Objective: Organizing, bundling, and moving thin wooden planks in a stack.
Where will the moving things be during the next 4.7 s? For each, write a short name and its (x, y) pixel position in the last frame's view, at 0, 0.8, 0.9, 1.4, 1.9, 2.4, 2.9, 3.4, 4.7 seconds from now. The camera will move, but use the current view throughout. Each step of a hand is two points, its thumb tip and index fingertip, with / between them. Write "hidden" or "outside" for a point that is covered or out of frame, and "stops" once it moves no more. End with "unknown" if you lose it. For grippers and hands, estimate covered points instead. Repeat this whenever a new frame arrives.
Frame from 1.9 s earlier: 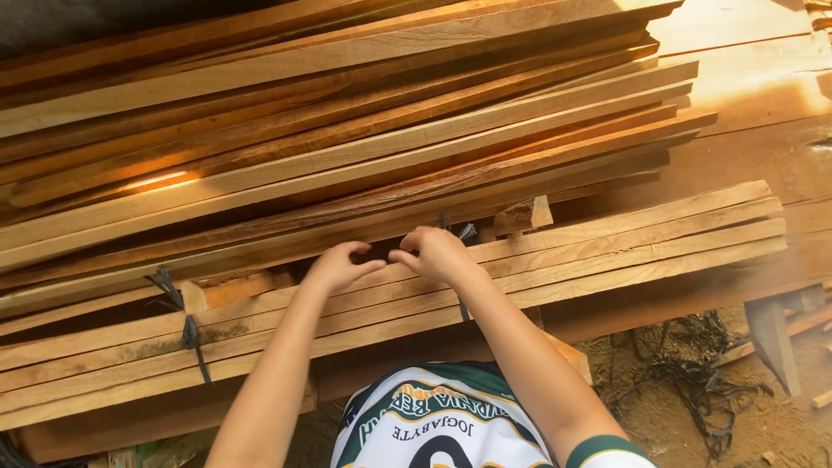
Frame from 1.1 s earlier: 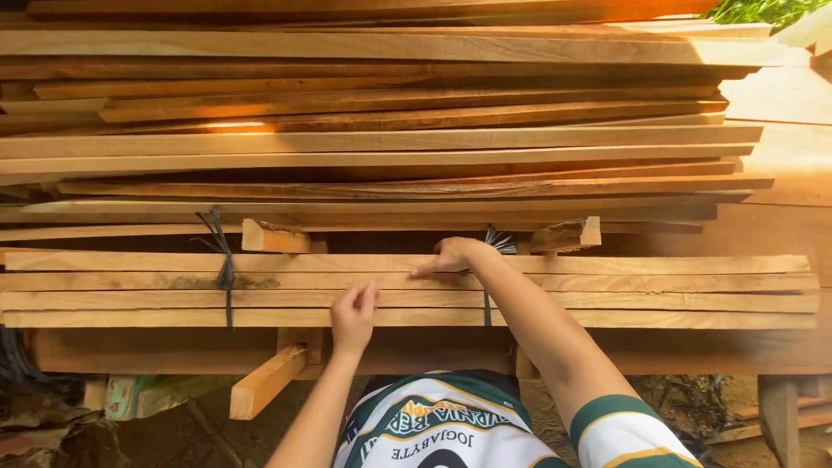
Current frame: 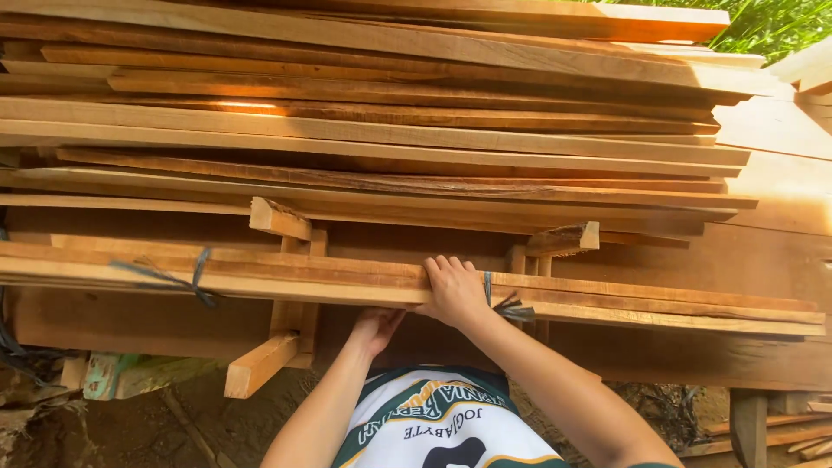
tied bundle of thin wooden planks: (406, 285) (400, 294) (398, 292) (391, 302) (393, 296) (392, 294) (400, 298) (421, 294) (357, 303)
left hand: (388, 311)/(390, 294) (391, 317)/(395, 269) (385, 314)/(394, 269) (452, 334)/(454, 276) (462, 321)/(465, 279) (448, 327)/(453, 263) (441, 327)/(445, 270) (327, 312)/(333, 269) (157, 302)/(212, 288)
right hand: (418, 314)/(431, 272) (412, 323)/(423, 277) (404, 324)/(420, 276) (523, 346)/(535, 290) (526, 328)/(542, 286) (526, 325)/(543, 283) (531, 319)/(542, 287) (380, 323)/(386, 272) (166, 286)/(208, 276)

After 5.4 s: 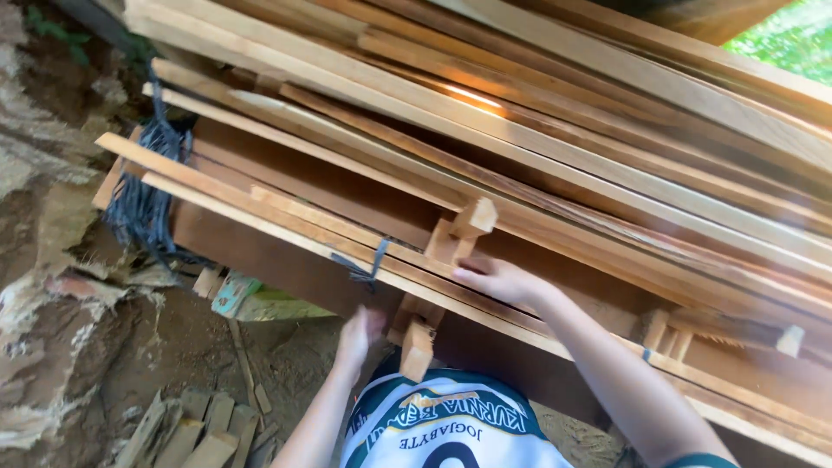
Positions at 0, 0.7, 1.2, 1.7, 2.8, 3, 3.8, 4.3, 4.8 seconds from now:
tied bundle of thin wooden planks: (539, 328) (550, 328) (552, 317) (550, 329) (556, 328) (584, 337) (556, 330) (558, 320) (564, 325)
left hand: (359, 306)/(379, 313) (537, 303)/(538, 317) (559, 297)/(563, 306) (528, 314)/(518, 311) (520, 307)/(495, 323) (560, 363)/(543, 374) (629, 356)/(586, 322) (654, 340)/(601, 309) (675, 345)/(614, 313)
right hand: (455, 273)/(457, 266) (574, 303)/(568, 314) (571, 290)/(563, 301) (559, 301)/(559, 313) (599, 293)/(602, 297) (623, 341)/(615, 345) (661, 373)/(616, 360) (689, 376)/(626, 354) (688, 376)/(635, 359)

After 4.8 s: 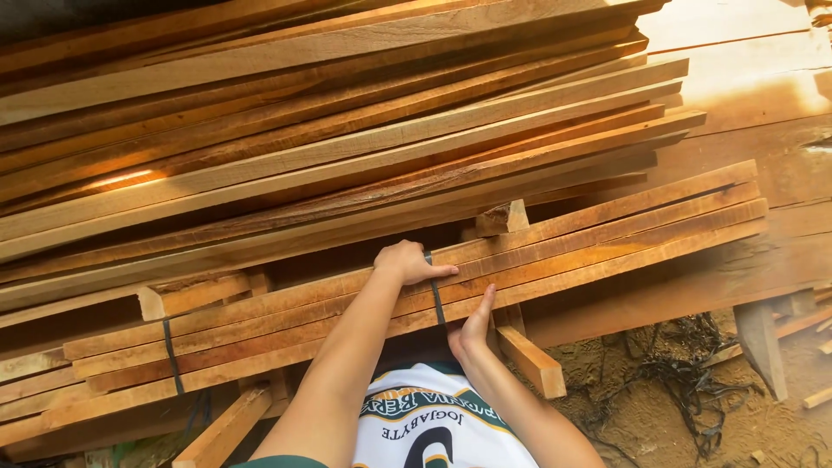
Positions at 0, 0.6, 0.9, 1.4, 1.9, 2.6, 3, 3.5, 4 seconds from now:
tied bundle of thin wooden planks: (374, 307) (371, 307) (352, 318) (294, 326) (302, 325) (350, 306) (349, 318) (354, 319) (361, 319)
left hand: (459, 272)/(422, 263) (362, 361)/(362, 362) (294, 431)/(306, 424) (161, 344)/(183, 370) (194, 348)/(206, 367) (298, 376)/(335, 375) (291, 337)/(323, 339) (288, 347)/(324, 338) (286, 347)/(342, 323)
right hand: (501, 283)/(476, 284) (442, 309)/(436, 347) (327, 357)/(340, 351) (132, 345)/(187, 310) (136, 349)/(203, 303) (337, 294)/(361, 263) (347, 305)/(372, 269) (344, 314)/(369, 267) (370, 343)/(375, 296)

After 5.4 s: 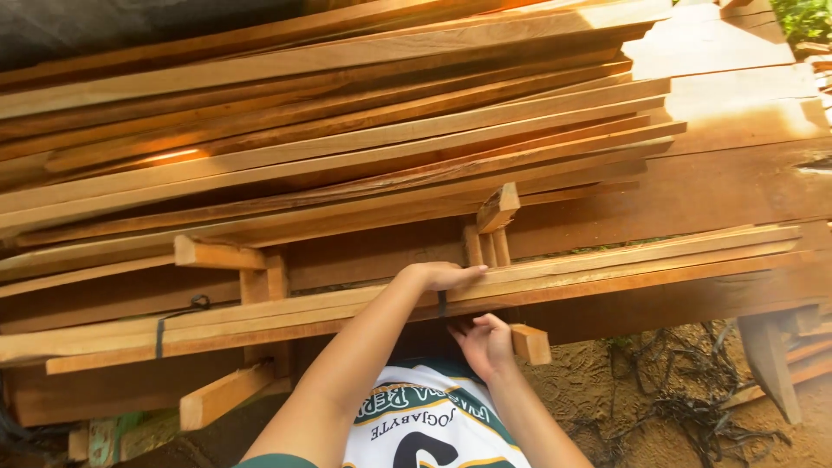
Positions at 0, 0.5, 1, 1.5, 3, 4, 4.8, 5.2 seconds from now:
tied bundle of thin wooden planks: (370, 309) (377, 311) (378, 307) (351, 307) (301, 330) (359, 310) (349, 306) (354, 300)
left hand: (487, 270)/(463, 278) (488, 279)/(475, 282) (466, 276)/(461, 278) (305, 334)/(318, 354) (81, 336)/(162, 328) (299, 310)/(323, 324) (296, 307)/(324, 317) (304, 308)/(331, 311)
right hand: (474, 319)/(467, 298) (505, 292)/(468, 291) (490, 288)/(465, 292) (330, 301)/(344, 273) (155, 338)/(207, 332) (357, 286)/(389, 288) (346, 274)/(378, 289) (336, 274)/(383, 267)

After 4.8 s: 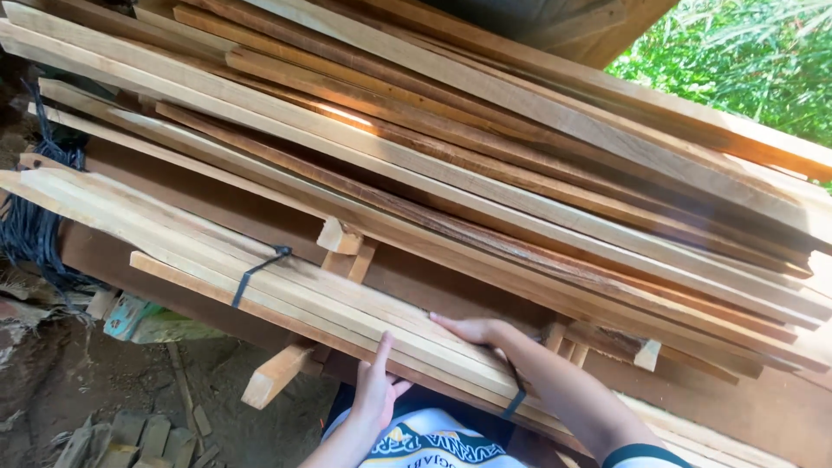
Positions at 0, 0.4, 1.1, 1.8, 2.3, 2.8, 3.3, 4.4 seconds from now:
tied bundle of thin wooden planks: (422, 348) (426, 342) (426, 340) (436, 340) (429, 344) (432, 347) (430, 336) (411, 333)
left hand: (387, 336)/(396, 347) (380, 328)/(392, 334) (370, 322)/(376, 331) (527, 367)/(517, 349) (520, 372)/(512, 337) (514, 370)/(518, 329) (415, 341)/(419, 311) (339, 314)/(347, 332)
right hand: (433, 315)/(442, 334) (429, 315)/(464, 322) (487, 312)/(493, 316) (569, 396)/(522, 384) (560, 396)/(529, 381) (571, 387)/(521, 386) (419, 381)/(443, 324) (471, 308)/(506, 295)

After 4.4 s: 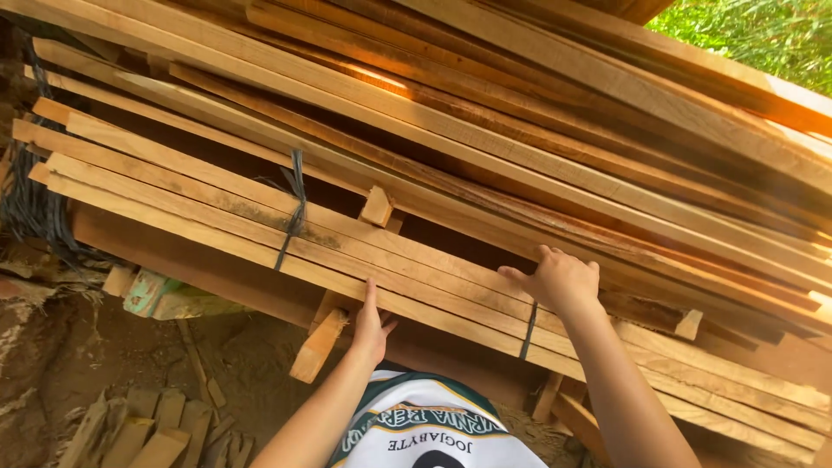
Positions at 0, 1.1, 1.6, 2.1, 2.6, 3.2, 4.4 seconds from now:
tied bundle of thin wooden planks: (442, 292) (445, 296) (452, 361) outside outside outside (795, 372)
left hand: (372, 270)/(376, 293) (358, 275)/(371, 289) (305, 364)/(335, 316) outside/(450, 387) outside/(725, 443) outside/(825, 390) outside/(785, 282)
right hand: (503, 268)/(538, 257) (488, 285)/(498, 288) (545, 374)/(560, 334) outside outside outside (800, 416)/(782, 418)

